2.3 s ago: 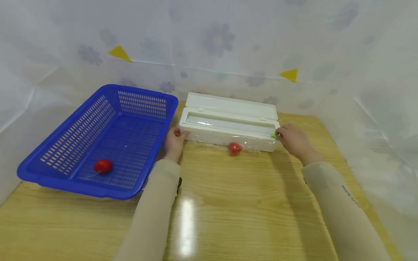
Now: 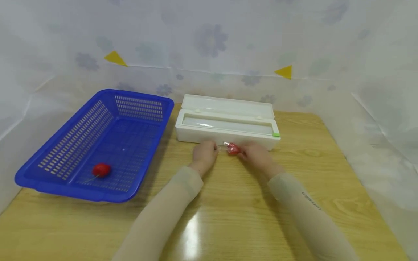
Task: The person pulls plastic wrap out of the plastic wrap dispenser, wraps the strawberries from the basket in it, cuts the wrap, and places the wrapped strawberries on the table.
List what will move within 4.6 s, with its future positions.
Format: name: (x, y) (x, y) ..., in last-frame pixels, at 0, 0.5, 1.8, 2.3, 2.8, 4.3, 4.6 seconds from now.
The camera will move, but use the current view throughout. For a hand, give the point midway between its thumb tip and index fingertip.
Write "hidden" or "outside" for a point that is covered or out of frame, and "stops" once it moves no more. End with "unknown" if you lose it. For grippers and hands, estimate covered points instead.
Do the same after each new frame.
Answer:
red strawberry: (233, 149) (232, 150) (227, 153) (228, 154) (226, 156) stops
clear plastic wrap sheet: (228, 148) (228, 148) (227, 152) (227, 153) stops

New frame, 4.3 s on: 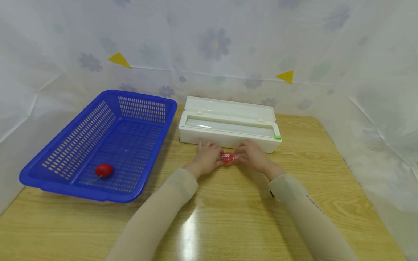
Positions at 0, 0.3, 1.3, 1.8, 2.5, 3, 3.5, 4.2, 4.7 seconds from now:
red strawberry: (227, 158) (226, 156) (230, 153) (227, 150) (231, 150) (231, 151) (234, 150) (237, 145) (237, 144)
clear plastic wrap sheet: (227, 158) (227, 157) (229, 153) (229, 152) (230, 151) (232, 152) (234, 151) (234, 147) (230, 149)
left hand: (226, 159) (224, 157) (228, 155) (226, 153) (235, 151) (234, 151) (235, 150) (228, 155) (227, 154)
right hand: (236, 159) (237, 159) (240, 148) (238, 147) (235, 147) (236, 149) (235, 150) (235, 147) (235, 146)

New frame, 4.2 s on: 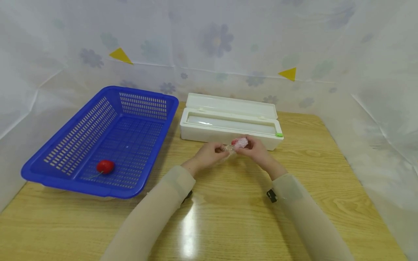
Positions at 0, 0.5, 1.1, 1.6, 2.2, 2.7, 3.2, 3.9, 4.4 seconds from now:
red strawberry: (239, 143) (239, 142) (236, 142) (231, 144) (231, 144) (232, 147) (230, 143) (231, 145) (234, 146)
clear plastic wrap sheet: (236, 145) (232, 146) (231, 151) (227, 152) (229, 149) (231, 150) (230, 145) stops
left hand: (230, 152) (228, 152) (231, 146) (232, 144) (230, 144) (231, 146) (232, 143) stops

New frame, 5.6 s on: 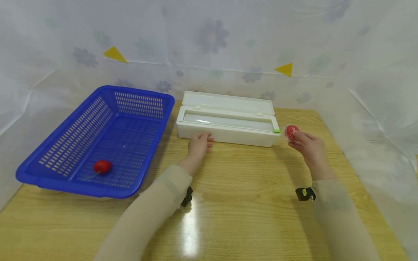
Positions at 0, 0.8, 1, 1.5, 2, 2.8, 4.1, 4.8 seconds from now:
red strawberry: (291, 132) (287, 144) stops
clear plastic wrap sheet: (291, 132) (287, 144) stops
left hand: (211, 134) (193, 129) (194, 129) (199, 114) (196, 116) (192, 114) (190, 112) (190, 105)
right hand: (294, 131) (291, 144) (292, 144) (290, 129) (267, 131) (270, 124) (268, 123) (271, 118)

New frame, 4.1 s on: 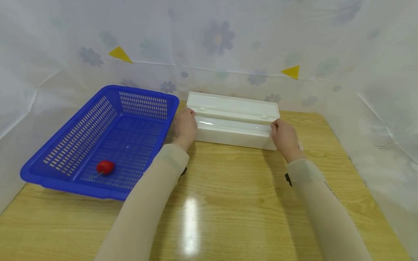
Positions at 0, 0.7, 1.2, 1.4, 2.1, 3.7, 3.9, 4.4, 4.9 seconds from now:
clear plastic wrap sheet: (233, 126) (234, 122) (235, 119) (235, 120) (237, 129) (232, 157) (231, 160) stops
left hand: (195, 113) (195, 106) (194, 102) (193, 101) (194, 120) (180, 176) (178, 185) (180, 190) (182, 190)
right hand: (274, 126) (278, 121) (283, 119) (284, 119) (289, 134) (282, 186) (278, 192) (273, 192) (271, 195)

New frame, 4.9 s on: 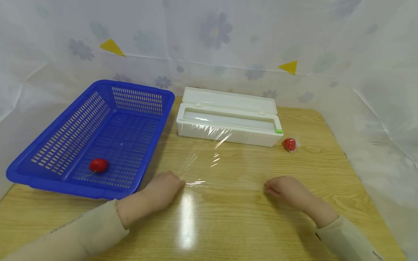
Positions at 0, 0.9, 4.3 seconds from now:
red strawberry: (99, 166) (99, 166) (115, 108)
left hand: (178, 189) (178, 188) (121, 111)

